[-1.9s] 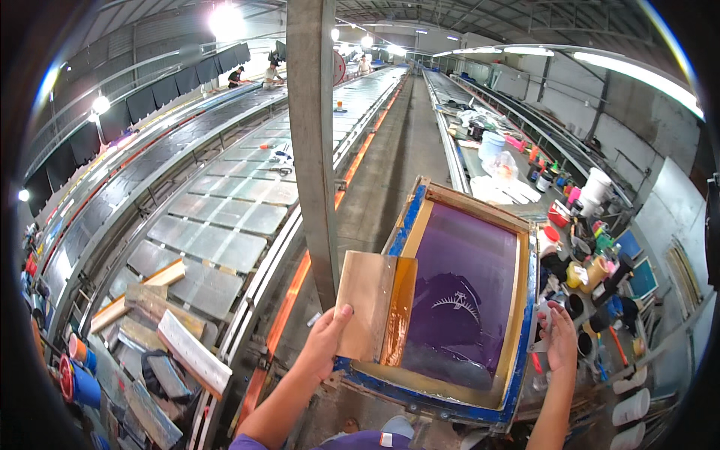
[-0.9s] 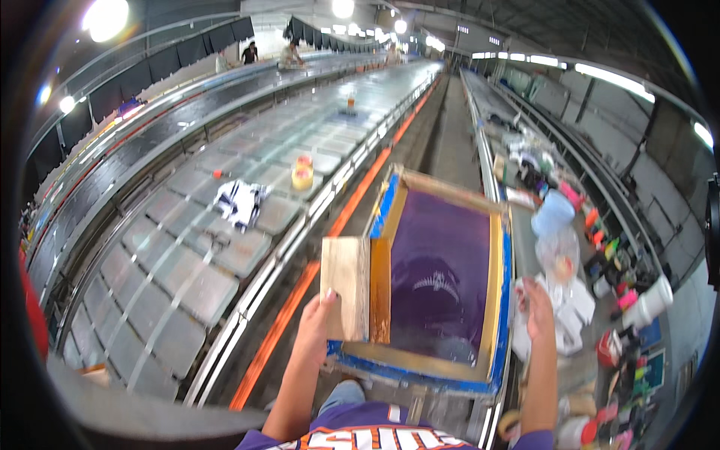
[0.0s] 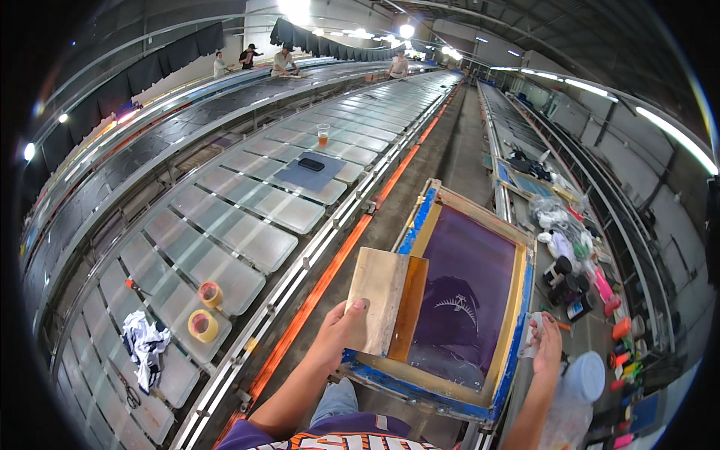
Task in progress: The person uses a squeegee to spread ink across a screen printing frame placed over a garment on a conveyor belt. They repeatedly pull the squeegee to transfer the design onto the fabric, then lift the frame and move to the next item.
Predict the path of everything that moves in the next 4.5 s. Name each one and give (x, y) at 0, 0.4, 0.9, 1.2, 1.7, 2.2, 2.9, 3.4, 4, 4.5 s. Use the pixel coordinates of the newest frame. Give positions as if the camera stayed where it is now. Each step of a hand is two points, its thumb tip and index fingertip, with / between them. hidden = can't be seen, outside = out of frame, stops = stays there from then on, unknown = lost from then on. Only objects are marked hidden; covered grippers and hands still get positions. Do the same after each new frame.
screen printing frame with blue tape: (452, 301) (449, 208) (469, 159) (450, 138) (457, 119) (468, 111) (463, 103) (469, 105) (470, 101) (491, 109)
wooden squeegee with orange blade: (386, 305) (404, 199) (432, 150) (413, 138) (427, 117) (439, 108) (433, 99) (441, 94) (445, 92) (473, 101)
left hand: (359, 299)/(369, 303) (386, 192)/(392, 201) (420, 144)/(422, 151) (406, 132)/(405, 138) (421, 112)/(419, 119) (435, 103)/(434, 107) (432, 94)/(426, 97) (441, 90)/(437, 92) (446, 88)/(442, 89) (472, 97)/(471, 100)
right hand: (546, 319)/(544, 315) (528, 234)/(525, 233) (519, 184)/(518, 185) (492, 151)/(490, 152) (490, 130)/(490, 131) (492, 120)/(492, 121) (478, 103)/(477, 104) (483, 102)/(483, 103) (482, 99)/(481, 100) (500, 110)/(500, 111)

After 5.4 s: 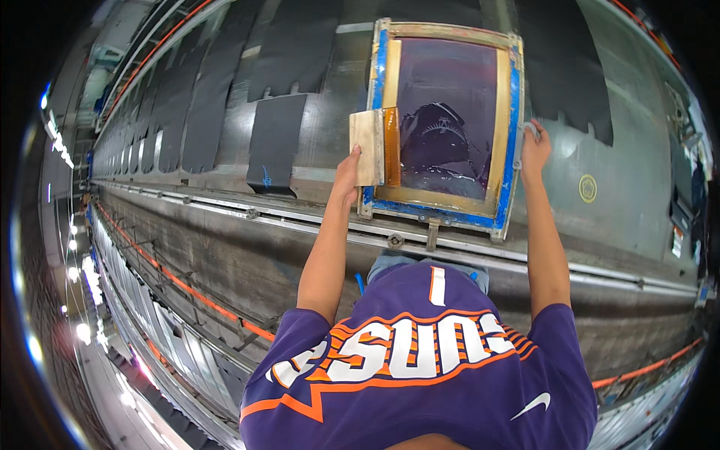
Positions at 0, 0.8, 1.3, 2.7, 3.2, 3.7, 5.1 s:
wooden squeegee with orange blade: (375, 147) (377, 151) (463, 172) (368, 150) (417, 173) (425, 195) (446, 156)
left hand: (357, 146)/(368, 152) (383, 171)/(370, 163) (459, 182)/(447, 175) (376, 174)/(365, 168) (400, 192)/(403, 172) (398, 199)/(419, 185) (436, 173)/(433, 160)
right hand: (526, 127)/(529, 120) (513, 124)/(523, 116) (511, 126)/(520, 116) stops

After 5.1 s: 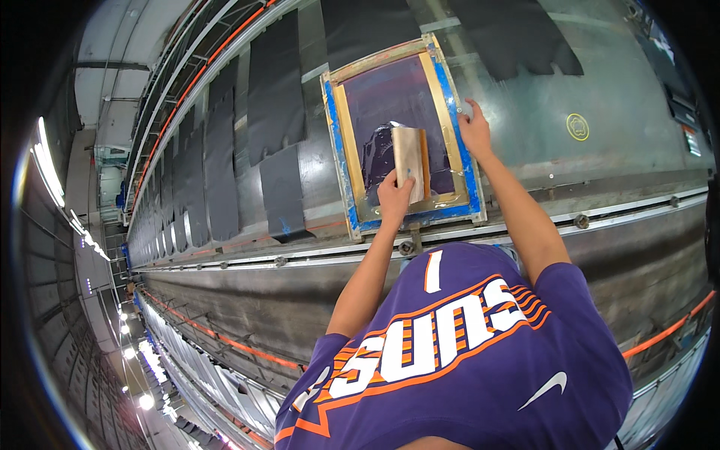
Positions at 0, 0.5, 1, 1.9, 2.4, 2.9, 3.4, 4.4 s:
screen printing frame with blue tape: (398, 135) (397, 137) (401, 141) (401, 141) (401, 141) (401, 141) (401, 141) (348, 151)
wooden squeegee with orange blade: (411, 163) (415, 213) (378, 177) (404, 141) (397, 117) (409, 176) (410, 164) (362, 205)
left hand: (407, 181)/(402, 171) (393, 224)/(408, 206) (365, 198)/(362, 184) (383, 159)/(388, 141) (376, 138)/(380, 125) (384, 185)/(390, 170) (387, 177)/(392, 161) (350, 227)/(350, 204)
right hand: (457, 115)/(466, 100) (458, 108)/(465, 99) (461, 113)/(471, 101) (434, 141)/(424, 127) (425, 117)/(419, 106) (440, 177)/(430, 162) (442, 168)/(432, 153) (411, 104)/(415, 101)

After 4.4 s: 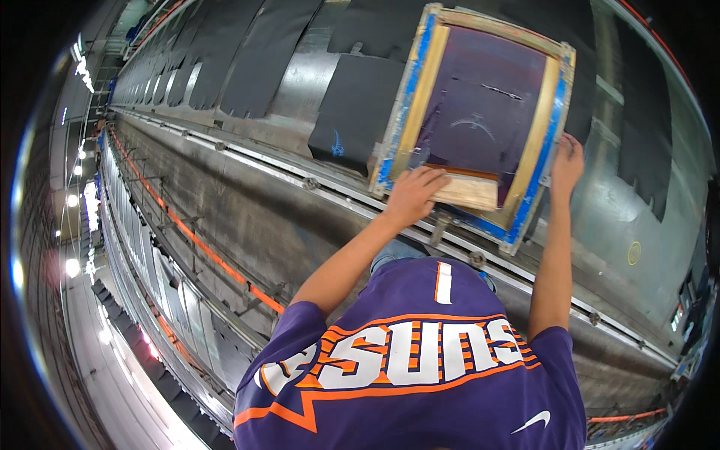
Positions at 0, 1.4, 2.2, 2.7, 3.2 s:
screen printing frame with blue tape: (475, 121) (364, 88) stops
wooden squeegee with orange blade: (459, 188) (372, 102) (352, 140) (380, 89) (354, 145)
left hand: (428, 199)/(448, 178) (345, 103)/(360, 94) (325, 140)/(339, 129) (355, 88)/(366, 80) (331, 152)/(343, 136)
right hand: (564, 137)/(564, 135) (394, 119)/(392, 99) (374, 161)/(372, 138) (402, 105)/(401, 88) (445, 119)/(464, 114)

